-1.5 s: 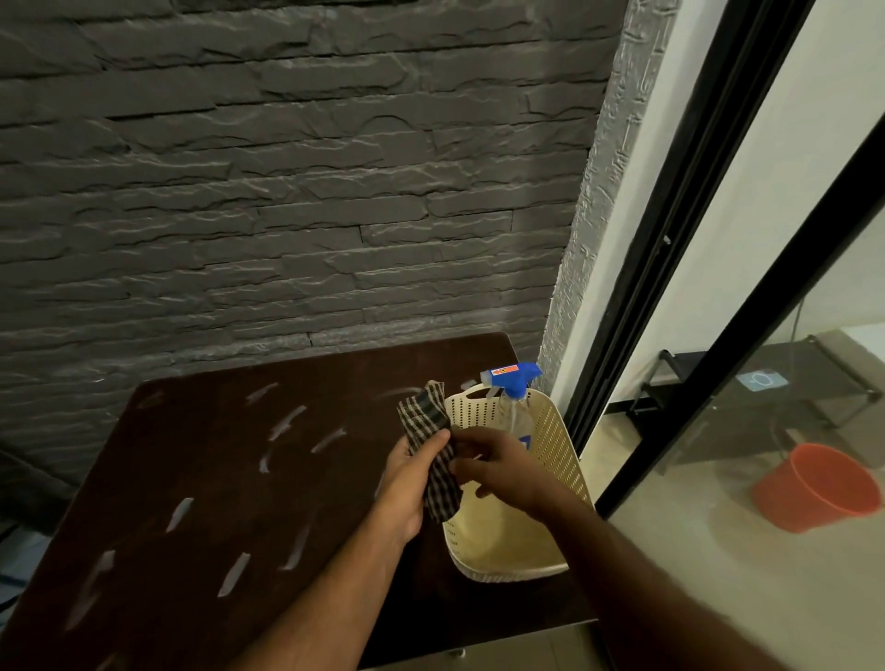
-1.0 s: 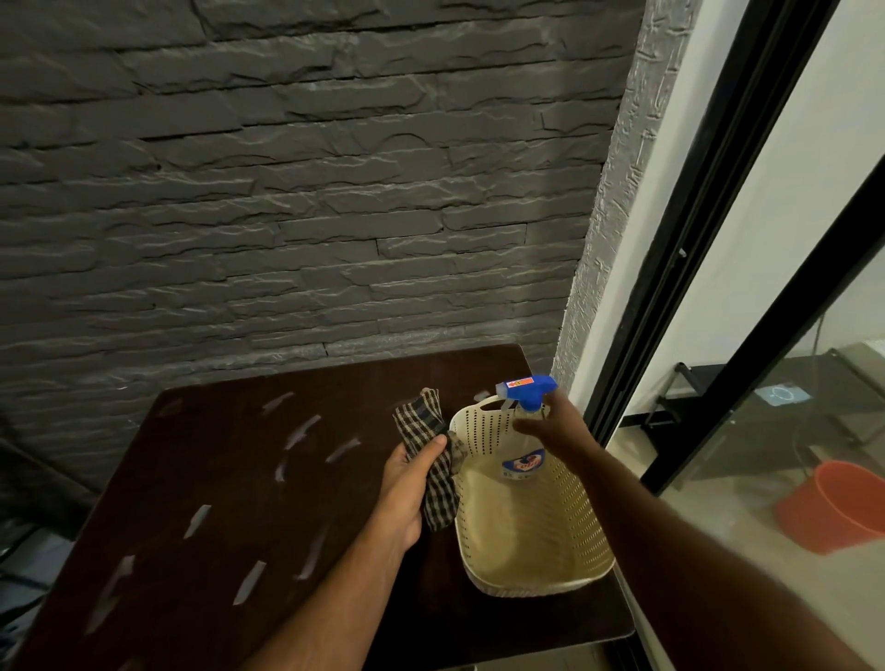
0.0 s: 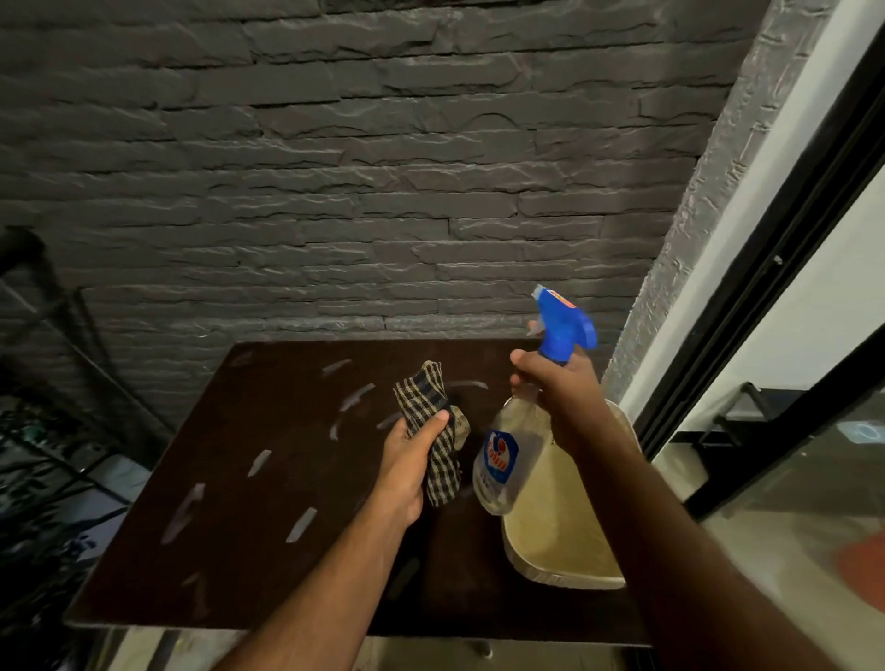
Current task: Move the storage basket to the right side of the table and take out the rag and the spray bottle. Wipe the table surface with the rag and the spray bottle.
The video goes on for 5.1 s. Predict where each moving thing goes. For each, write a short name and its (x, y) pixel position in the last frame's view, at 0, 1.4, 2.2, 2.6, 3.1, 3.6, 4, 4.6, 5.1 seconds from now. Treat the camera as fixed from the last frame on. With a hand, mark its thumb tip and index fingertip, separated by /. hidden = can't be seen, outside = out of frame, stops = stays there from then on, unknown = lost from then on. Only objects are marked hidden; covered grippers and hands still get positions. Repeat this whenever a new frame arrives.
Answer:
checkered rag: (433, 430) (171, 430) (154, 381) (160, 371) (160, 376) (222, 338) (255, 352) (256, 348) (264, 348)
clear spray bottle with blue nozzle: (526, 415) (228, 436) (210, 410) (218, 385) (228, 396) (227, 381) (239, 376) (248, 383) (241, 378)
left hand: (443, 416)/(442, 408) (182, 414)/(189, 413) (164, 370)/(167, 372) (168, 364)/(168, 365) (168, 369)/(168, 369) (227, 343)/(221, 341) (257, 359)/(259, 351) (250, 353)/(248, 349) (259, 356)/(258, 350)
right hand: (506, 360)/(512, 348) (211, 387)/(233, 385) (207, 370)/(221, 364) (214, 359)/(219, 351) (221, 371)/(229, 362) (220, 354)/(238, 350) (230, 348)/(251, 351) (246, 359)/(260, 361) (240, 360)/(253, 361)

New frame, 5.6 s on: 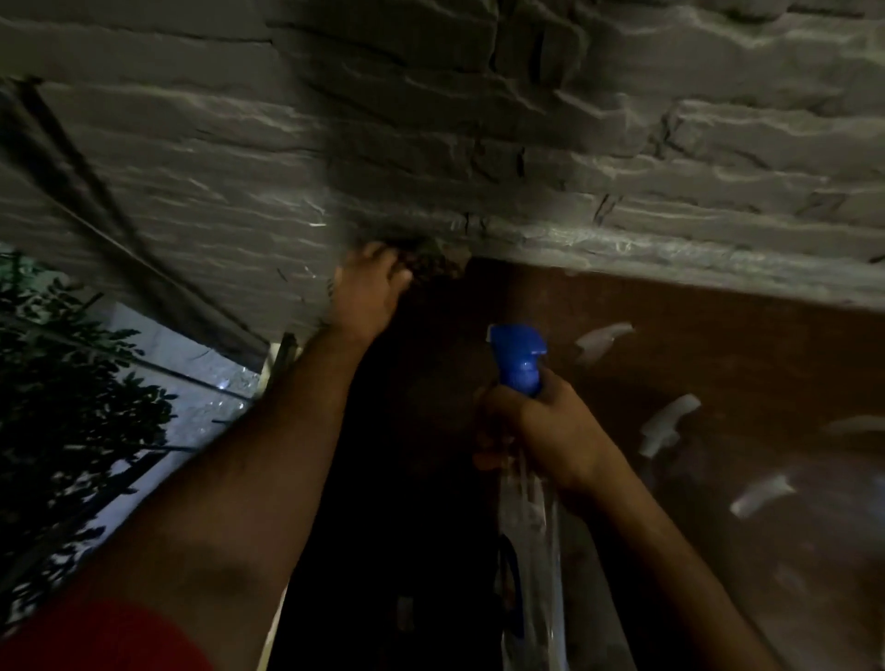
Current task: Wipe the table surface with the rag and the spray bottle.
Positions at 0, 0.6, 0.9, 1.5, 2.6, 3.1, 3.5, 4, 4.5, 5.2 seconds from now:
checkered rag: (412, 263) (439, 274) (414, 280) (458, 389) (447, 371) (435, 493) (432, 498) (416, 467) (384, 440) (474, 488)
clear spray bottle with blue nozzle: (527, 509) (516, 531) (528, 541) (510, 600) outside outside outside outside outside outside
left hand: (408, 277)/(396, 264) (438, 284)/(429, 265) (408, 295)/(399, 278) (439, 395)/(453, 364) (434, 399)/(440, 364) (413, 495)/(441, 461) (407, 494)/(428, 457) (396, 468)/(399, 434) (360, 460)/(359, 429) (444, 517)/(455, 475)
right hand: (475, 401)/(484, 392) (468, 468)/(477, 452) (477, 478)/(491, 457) (461, 519)/(473, 496) (454, 601)/(458, 560) (478, 641)/(470, 589) (487, 645)/(488, 604) outside outside outside

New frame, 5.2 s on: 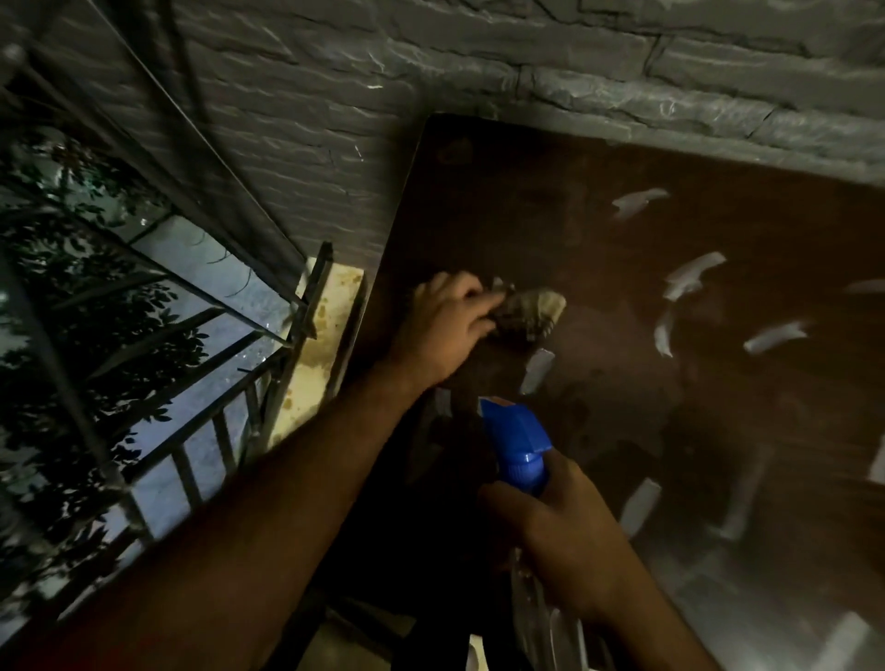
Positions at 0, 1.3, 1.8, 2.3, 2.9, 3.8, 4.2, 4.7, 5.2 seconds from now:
checkered rag: (509, 311) (416, 311) (422, 332) (414, 359) (408, 361) (438, 592) (460, 433) (403, 401) (449, 576)
clear spray bottle with blue nozzle: (536, 570) (562, 650) (570, 664) outside outside outside outside outside outside
left hand: (480, 335)/(491, 300) (395, 323)/(392, 299) (410, 347)/(408, 318) (395, 379)/(392, 353) (399, 382)/(393, 351) (410, 582)/(425, 542) (439, 474)/(448, 437) (382, 420)/(385, 388) (407, 585)/(431, 534)
right hand: (475, 497)/(483, 469) (490, 586)/(482, 525) (503, 604)/(494, 550) (502, 622)/(495, 566) outside/(462, 619) (487, 648)/(492, 606) (511, 624)/(506, 598) (538, 629)/(529, 584) (549, 614)/(540, 562)

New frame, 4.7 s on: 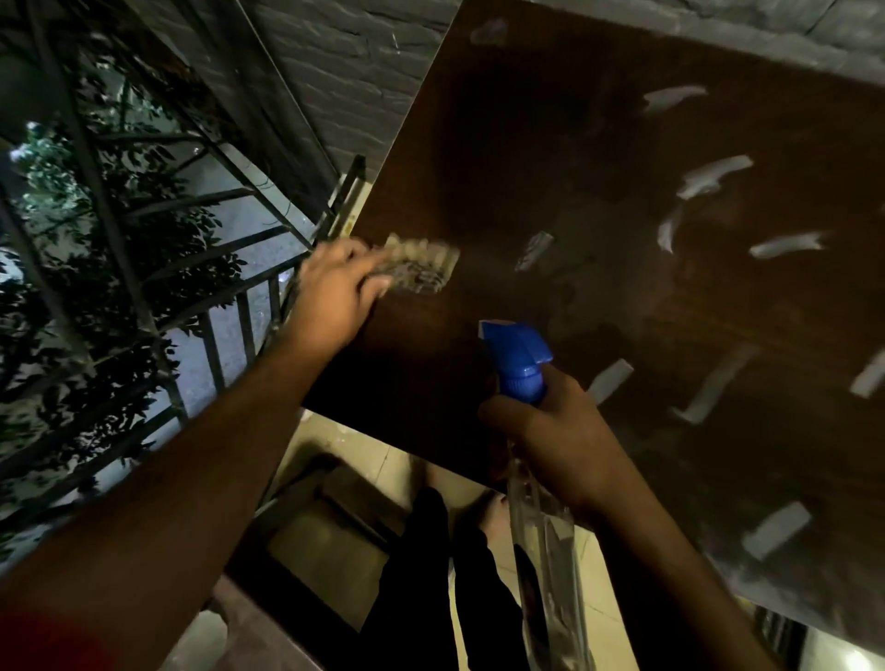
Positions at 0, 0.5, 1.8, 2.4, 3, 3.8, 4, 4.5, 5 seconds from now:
checkered rag: (401, 264) (420, 416) (588, 15) (655, 82) (690, 45) (628, 59) (667, 58) (661, 109) (644, 136)
clear spray bottle with blue nozzle: (539, 501) (554, 490) (658, 178) (681, 179) (697, 184) (700, 204) (683, 213) (672, 229) (661, 275)
left hand: (380, 278)/(386, 250) (382, 417)/(409, 377) (589, 9)/(568, 5) (639, 84)/(635, 76) (683, 48)/(670, 42) (616, 60)/(605, 51) (654, 69)/(642, 62) (631, 129)/(627, 117) (627, 141)/(619, 130)
right hand: (477, 411)/(480, 389) (488, 399)/(493, 375) (652, 70)/(655, 71) (653, 104)/(650, 108) (660, 114)/(664, 111) (674, 129)/(679, 125) (651, 140)/(655, 137) (641, 159)/(640, 155) (630, 198)/(633, 192)

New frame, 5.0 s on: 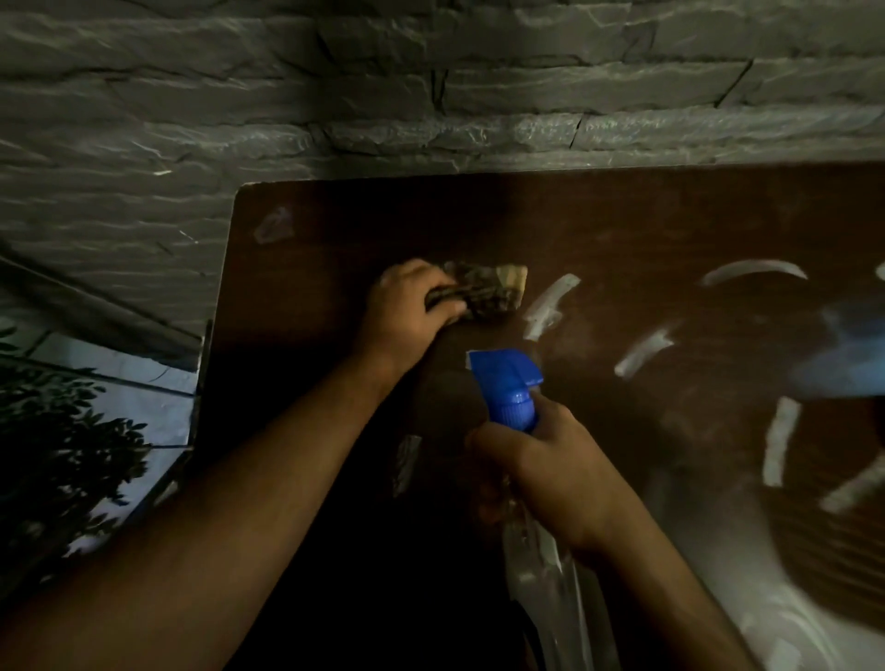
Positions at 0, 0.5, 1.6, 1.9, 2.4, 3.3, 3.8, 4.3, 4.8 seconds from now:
checkered rag: (469, 289) (482, 374) (380, 354) (415, 328) (435, 351) (397, 498) (476, 550) outside outside
clear spray bottle with blue nozzle: (536, 533) (585, 596) outside outside outside outside outside outside outside
left hand: (454, 300)/(442, 289) (453, 388)/(440, 371) (375, 362)/(358, 355) (415, 351)/(397, 338) (430, 369)/(414, 355) (388, 506)/(373, 491) (465, 563)/(448, 549) outside/(407, 654) outside
right hand: (469, 439)/(471, 420) (509, 499)/(505, 466) (526, 617)/(529, 584) (485, 622)/(486, 590) (481, 629)/(488, 608) outside outside outside outside

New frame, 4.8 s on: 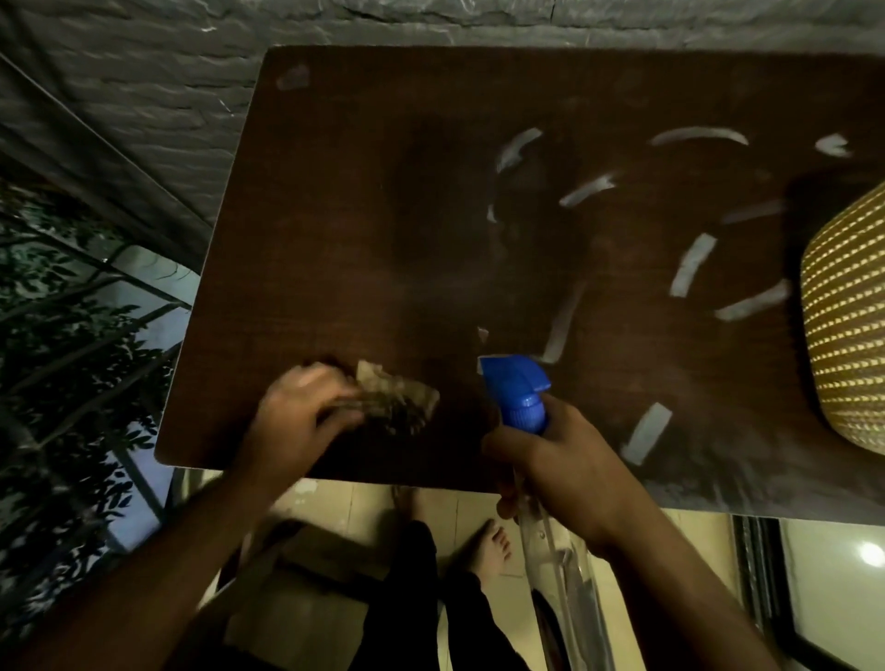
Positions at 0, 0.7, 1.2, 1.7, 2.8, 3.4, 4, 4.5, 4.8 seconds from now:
checkered rag: (382, 398) (362, 339) (385, 364) (411, 278) (389, 125) (450, 44) (479, 48) (502, 55) (504, 84)
clear spray bottle with blue nozzle: (549, 528) (543, 530) (531, 519) (533, 509) (457, 285) (463, 184) (513, 163) (537, 169) (552, 185)
left hand: (357, 405)/(355, 395) (365, 378)/(350, 373) (375, 390)/(360, 380) (407, 287)/(394, 275) (379, 133)/(367, 124) (444, 40)/(434, 38) (473, 43)/(460, 43) (499, 51)/(487, 52) (494, 86)/(483, 83)
right hand: (484, 439)/(488, 416) (473, 432)/(476, 409) (468, 420)/(468, 400) (470, 418)/(472, 401) (410, 222)/(420, 216) (438, 113)/(445, 112) (499, 81)/(502, 89) (512, 101)/(514, 113) (523, 123)/(525, 132)

